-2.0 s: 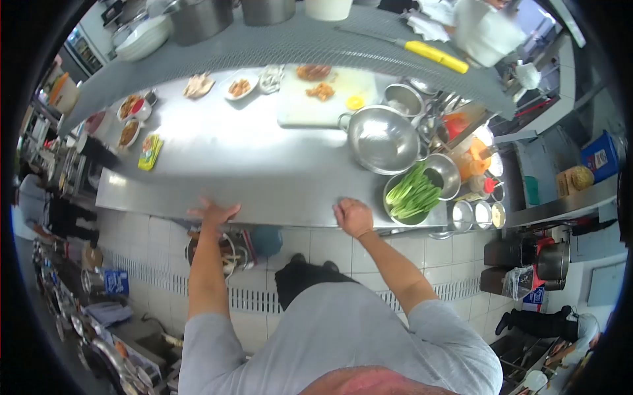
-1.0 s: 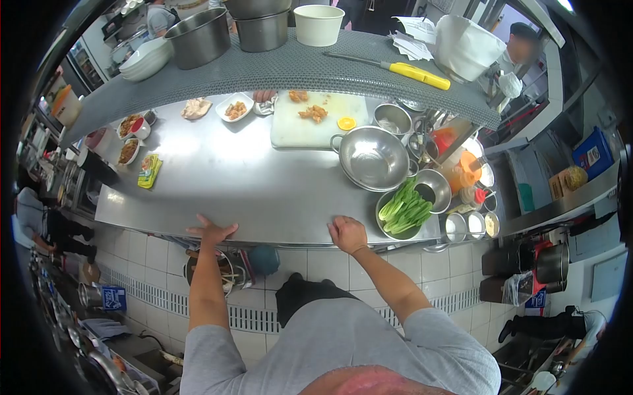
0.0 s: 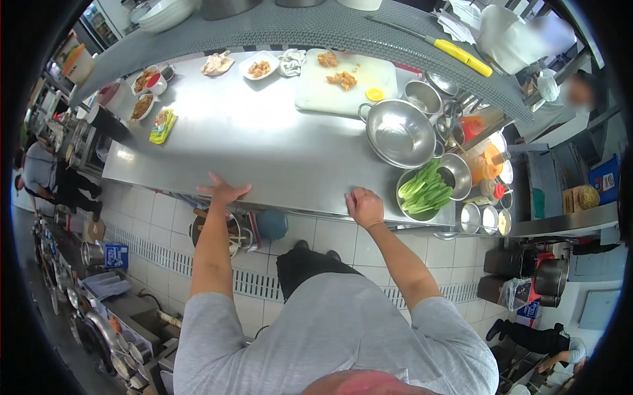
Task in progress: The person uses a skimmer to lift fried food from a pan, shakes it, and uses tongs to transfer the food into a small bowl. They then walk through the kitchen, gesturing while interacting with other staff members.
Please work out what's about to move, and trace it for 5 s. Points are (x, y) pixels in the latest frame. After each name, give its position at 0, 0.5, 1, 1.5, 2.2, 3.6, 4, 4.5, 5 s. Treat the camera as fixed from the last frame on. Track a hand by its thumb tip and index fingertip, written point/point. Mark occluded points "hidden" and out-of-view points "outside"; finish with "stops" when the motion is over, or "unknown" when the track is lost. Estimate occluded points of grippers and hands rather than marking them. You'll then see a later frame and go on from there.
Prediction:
left hand: (252, 186)/(221, 174) (253, 186)/(215, 176) (252, 186)/(217, 176) (251, 185)/(217, 176) (251, 184)/(213, 177) (251, 187)/(212, 174) (237, 269)/(238, 267) (176, 390)/(171, 372) outside/(146, 394)
right hand: (348, 195)/(357, 198) (348, 196)/(357, 199) (348, 195)/(357, 198) (348, 196)/(357, 198) (349, 195)/(357, 198) (347, 196)/(356, 199) (347, 195)/(354, 195) (330, 196)/(342, 193) (342, 192)/(354, 197)

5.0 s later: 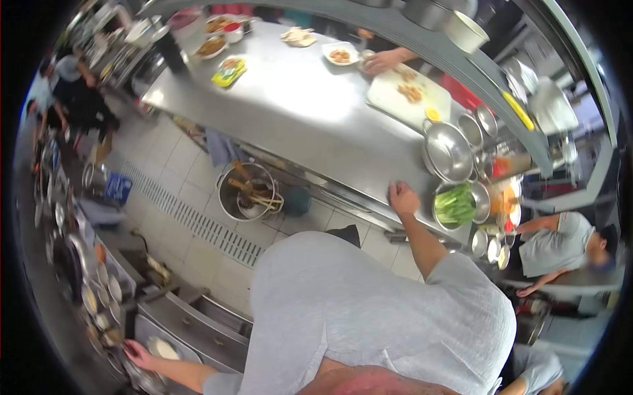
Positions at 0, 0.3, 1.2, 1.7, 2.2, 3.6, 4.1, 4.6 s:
wire mesh skimmer with wooden handle: (141, 371) (129, 367) (207, 230) (365, 158) (383, 137) (187, 219) (115, 372) (152, 387)
bunch of fried chicken pieces: hidden hidden hidden hidden hidden (164, 163) (81, 350) (134, 376)
left hand: (120, 346)/(115, 338) (119, 356)/(113, 349) (236, 317)/(236, 297) (326, 235)/(330, 230) (347, 197)/(350, 196) (225, 309)/(224, 284) outside/(153, 385) outside/(157, 391)

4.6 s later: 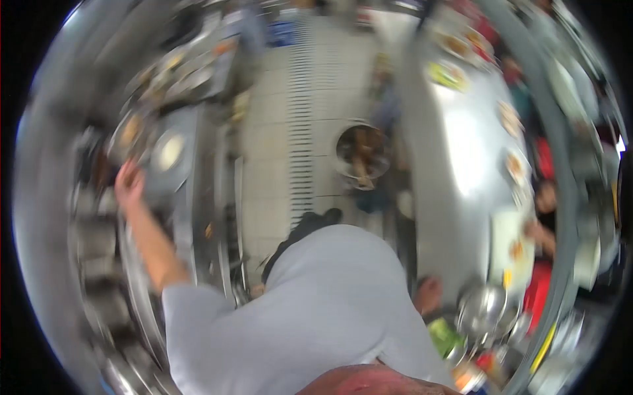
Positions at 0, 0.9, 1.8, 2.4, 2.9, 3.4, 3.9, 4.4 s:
wire mesh skimmer with wooden handle: (131, 151) (138, 148) (145, 144) (144, 147) stops
bunch of fried chicken pieces: (131, 130) (143, 142) stops
left hand: (124, 165)/(129, 158) (139, 151)/(137, 145) (139, 156)/(136, 147) (124, 162)/(140, 150) (128, 158)/(143, 148) (140, 155)/(151, 146) stops

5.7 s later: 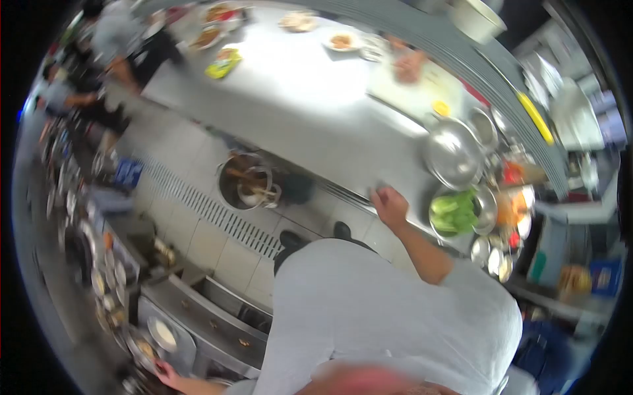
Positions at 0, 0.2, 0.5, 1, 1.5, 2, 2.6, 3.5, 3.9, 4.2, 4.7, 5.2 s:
wire mesh skimmer with wooden handle: (150, 356) (149, 352) (149, 357) (140, 384) (149, 387) stops
bunch of fried chicken pieces: (146, 350) (146, 345) (138, 345) (130, 374) (154, 384) stops
left hand: (151, 364)/(147, 353) (153, 362)/(153, 362) (155, 370)/(154, 365) outside/(145, 390) (140, 393)/(141, 392) outside/(137, 386) (158, 355)/(159, 352) outside unknown
right hand: (372, 193)/(381, 198) (333, 212)/(341, 211) (290, 221)/(294, 218) (229, 239)/(233, 232) (178, 243)/(183, 238) (169, 251)/(174, 247) (170, 270)/(173, 264) (226, 282)/(223, 280) (254, 288)/(251, 287) (248, 281)/(243, 278) (248, 298)/(247, 295) (262, 300)/(260, 294)

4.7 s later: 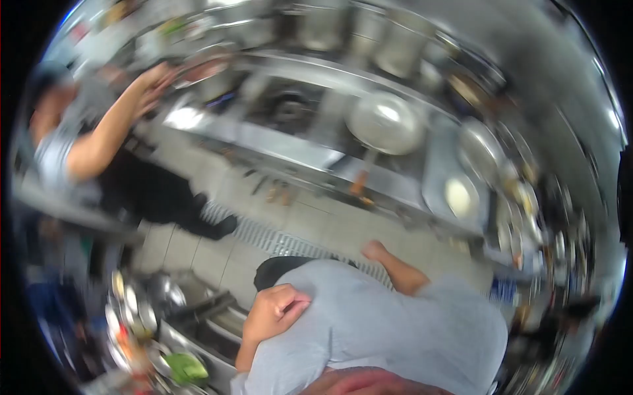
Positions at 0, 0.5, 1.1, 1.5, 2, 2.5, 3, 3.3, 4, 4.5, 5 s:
left hand: (303, 305)/(302, 302) (279, 244)/(279, 241) (310, 299)/(316, 301) (328, 293)/(331, 291) (324, 299)/(323, 294) (322, 299)/(320, 296) (276, 293)/(271, 291) (278, 304)/(271, 298) (271, 298)/(269, 294) outside unknown
right hand: (364, 255)/(366, 256) (347, 282)/(349, 284) (330, 325)/(332, 322) (366, 381)/(365, 382) (354, 390)/(356, 393) (356, 386)/(357, 390) (351, 384)/(353, 389) stops

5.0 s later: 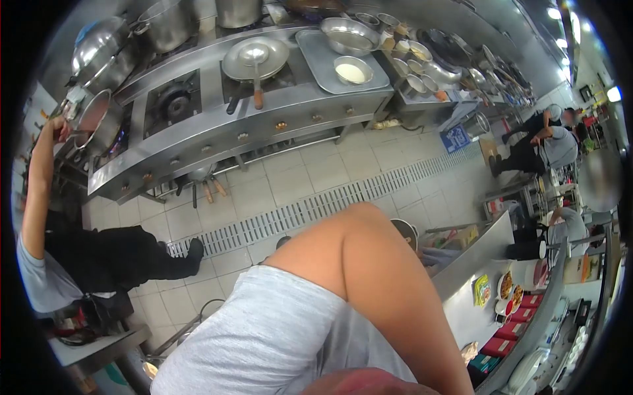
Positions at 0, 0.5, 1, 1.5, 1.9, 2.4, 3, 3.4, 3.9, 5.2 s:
left hand: outside outside (391, 330)/(392, 327) (399, 309)/(398, 304) (417, 305)/(417, 298) (400, 286)/(401, 283) (380, 294)/(383, 290) (383, 321)/(385, 317) stops
right hand: (395, 279)/(402, 282) (398, 280)/(403, 284) (400, 283)/(404, 285) (399, 283)/(404, 285) (400, 281)/(403, 284) (410, 288)/(426, 290) (398, 293)/(420, 296) stops

